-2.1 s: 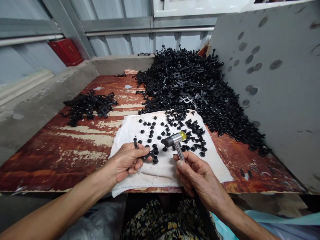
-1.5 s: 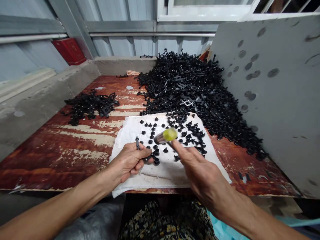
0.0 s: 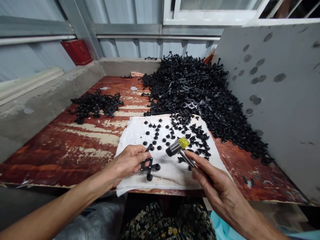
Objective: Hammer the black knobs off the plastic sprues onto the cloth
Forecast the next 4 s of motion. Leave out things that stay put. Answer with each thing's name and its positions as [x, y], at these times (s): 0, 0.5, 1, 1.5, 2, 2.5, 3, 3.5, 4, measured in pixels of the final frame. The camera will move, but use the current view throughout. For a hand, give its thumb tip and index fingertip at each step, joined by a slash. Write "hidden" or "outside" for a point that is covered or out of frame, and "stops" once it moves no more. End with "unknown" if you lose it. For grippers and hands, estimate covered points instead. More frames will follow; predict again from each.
small mallet with yellow and black faces: [185, 157] [181, 163] [181, 163] [181, 162] [181, 162] [181, 162] [161, 143] [157, 143] [158, 144]
black plastic cross-armed sprue: [149, 165] [148, 165] [148, 165] [148, 164] [148, 162] [146, 164] [143, 162] stops
left hand: [153, 153]/[148, 160] [156, 154]/[150, 159] [158, 154]/[150, 160] [159, 153]/[150, 158] [158, 152]/[148, 158] [155, 153]/[146, 159] [152, 153]/[144, 158] [150, 152]/[142, 158] [149, 153]/[141, 159]
right hand: [197, 170]/[184, 152] [192, 173]/[178, 157] [191, 174]/[178, 158] [192, 174]/[179, 158] [192, 173]/[179, 157] [192, 174]/[180, 159] [184, 158]/[166, 141] [184, 157]/[164, 141] [182, 159]/[162, 142]

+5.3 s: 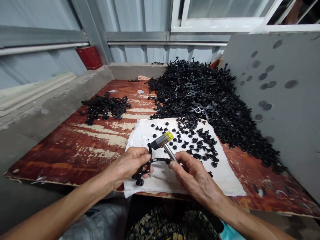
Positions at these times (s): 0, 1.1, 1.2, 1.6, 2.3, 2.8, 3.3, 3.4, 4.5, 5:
small mallet with yellow and black faces: [170, 152] [185, 151] [185, 151] [185, 152] [175, 147] [162, 137] [158, 139] [160, 133] hidden hidden
black plastic cross-armed sprue: [146, 165] [148, 155] [148, 155] [149, 155] [148, 153] [147, 153] [146, 153] [146, 154] [96, 116] hidden
left hand: [161, 156]/[149, 163] [150, 149]/[139, 157] [150, 149]/[138, 157] [150, 149]/[138, 156] [152, 149]/[138, 156] [149, 150]/[138, 156] [150, 150]/[136, 155] [150, 150]/[137, 155] [107, 109]/[104, 112] [166, 113]/[166, 112]
right hand: [170, 161]/[174, 170] [184, 159]/[186, 168] [184, 158]/[186, 167] [184, 158]/[186, 167] [185, 159]/[173, 145] [181, 154]/[164, 138] [179, 151]/[161, 137] [179, 149]/[162, 133] unknown

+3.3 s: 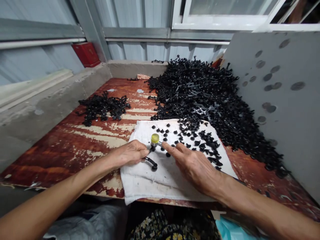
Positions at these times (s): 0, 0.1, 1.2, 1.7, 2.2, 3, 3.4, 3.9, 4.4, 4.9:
small mallet with yellow and black faces: [160, 143] [163, 137] hidden hidden [212, 159] [189, 158] [195, 170] [192, 169] [204, 167] [203, 168]
black plastic cross-armed sprue: [147, 158] [148, 159] [93, 118] hidden hidden hidden hidden hidden hidden hidden
black plastic cross-armed sprue: hidden hidden hidden [165, 107] [169, 117] [183, 179] [180, 193] [173, 185] [164, 166] [164, 164]
left hand: [152, 154]/[137, 159] [151, 154]/[138, 160] [106, 110]/[103, 114] [167, 114]/[167, 113] [179, 115]/[171, 118] [177, 177]/[186, 176] [175, 201]/[185, 195] [173, 184]/[168, 185] [171, 155]/[160, 163] [173, 153]/[161, 162]

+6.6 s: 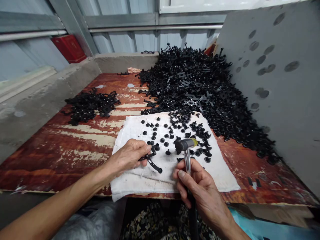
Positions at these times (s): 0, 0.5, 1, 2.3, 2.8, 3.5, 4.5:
small mallet with yellow and black faces: [187, 160] [180, 152] [165, 143] [169, 140] [173, 149] [177, 151] [178, 152]
black plastic cross-armed sprue: [150, 159] [148, 158] [149, 159] [154, 160] [140, 151] [144, 148] [143, 145]
left hand: [153, 145]/[148, 156] [154, 148]/[144, 156] [155, 147]/[145, 157] [151, 154]/[147, 147] [144, 142]/[139, 144] [152, 143]/[142, 140] [147, 138]/[141, 141]
right hand: [177, 167]/[177, 168] [185, 164]/[176, 152] [188, 164]/[164, 140] [159, 151]/[165, 156] [166, 158]/[165, 164] [170, 160]/[170, 162] [171, 162]/[170, 165]

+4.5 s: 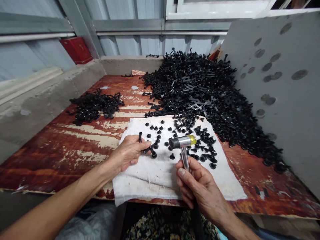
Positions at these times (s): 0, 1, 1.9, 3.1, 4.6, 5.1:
small mallet with yellow and black faces: [185, 157] [173, 145] [174, 134] [183, 159] [200, 166] [201, 166]
black plastic cross-armed sprue: [147, 148] [147, 147] [147, 147] [152, 177] [166, 179] [166, 179]
left hand: [151, 141]/[146, 144] [153, 142]/[146, 142] [153, 143]/[147, 142] [161, 162]/[152, 172] [175, 166]/[164, 175] [176, 166]/[164, 175]
right hand: [179, 167]/[176, 170] [184, 165]/[173, 138] [186, 157]/[168, 132] [205, 182]/[184, 153] [208, 179]/[196, 156] [208, 180]/[197, 156]

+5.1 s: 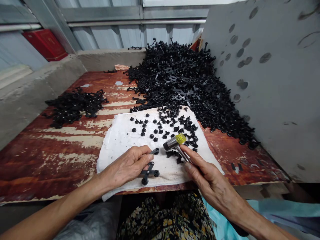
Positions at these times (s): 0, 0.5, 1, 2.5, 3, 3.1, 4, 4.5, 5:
small mallet with yellow and black faces: [181, 152] [181, 153] [163, 145] [172, 140] [164, 151] [171, 145] [185, 144] stops
black plastic cross-armed sprue: [148, 169] [146, 166] [145, 165] [147, 167] [150, 176] [152, 156] [151, 149] stops
left hand: [157, 155]/[147, 165] [154, 156]/[145, 163] [153, 154]/[144, 161] [151, 154]/[144, 160] [157, 162]/[150, 169] [146, 145]/[145, 149] [154, 143]/[143, 155] [154, 143]/[142, 153] [155, 142]/[144, 152]
right hand: [188, 164]/[177, 144] [186, 165]/[176, 145] [187, 166]/[166, 140] [188, 167]/[167, 140] [159, 162]/[162, 168] [164, 156]/[170, 162] [178, 151]/[179, 155] stops

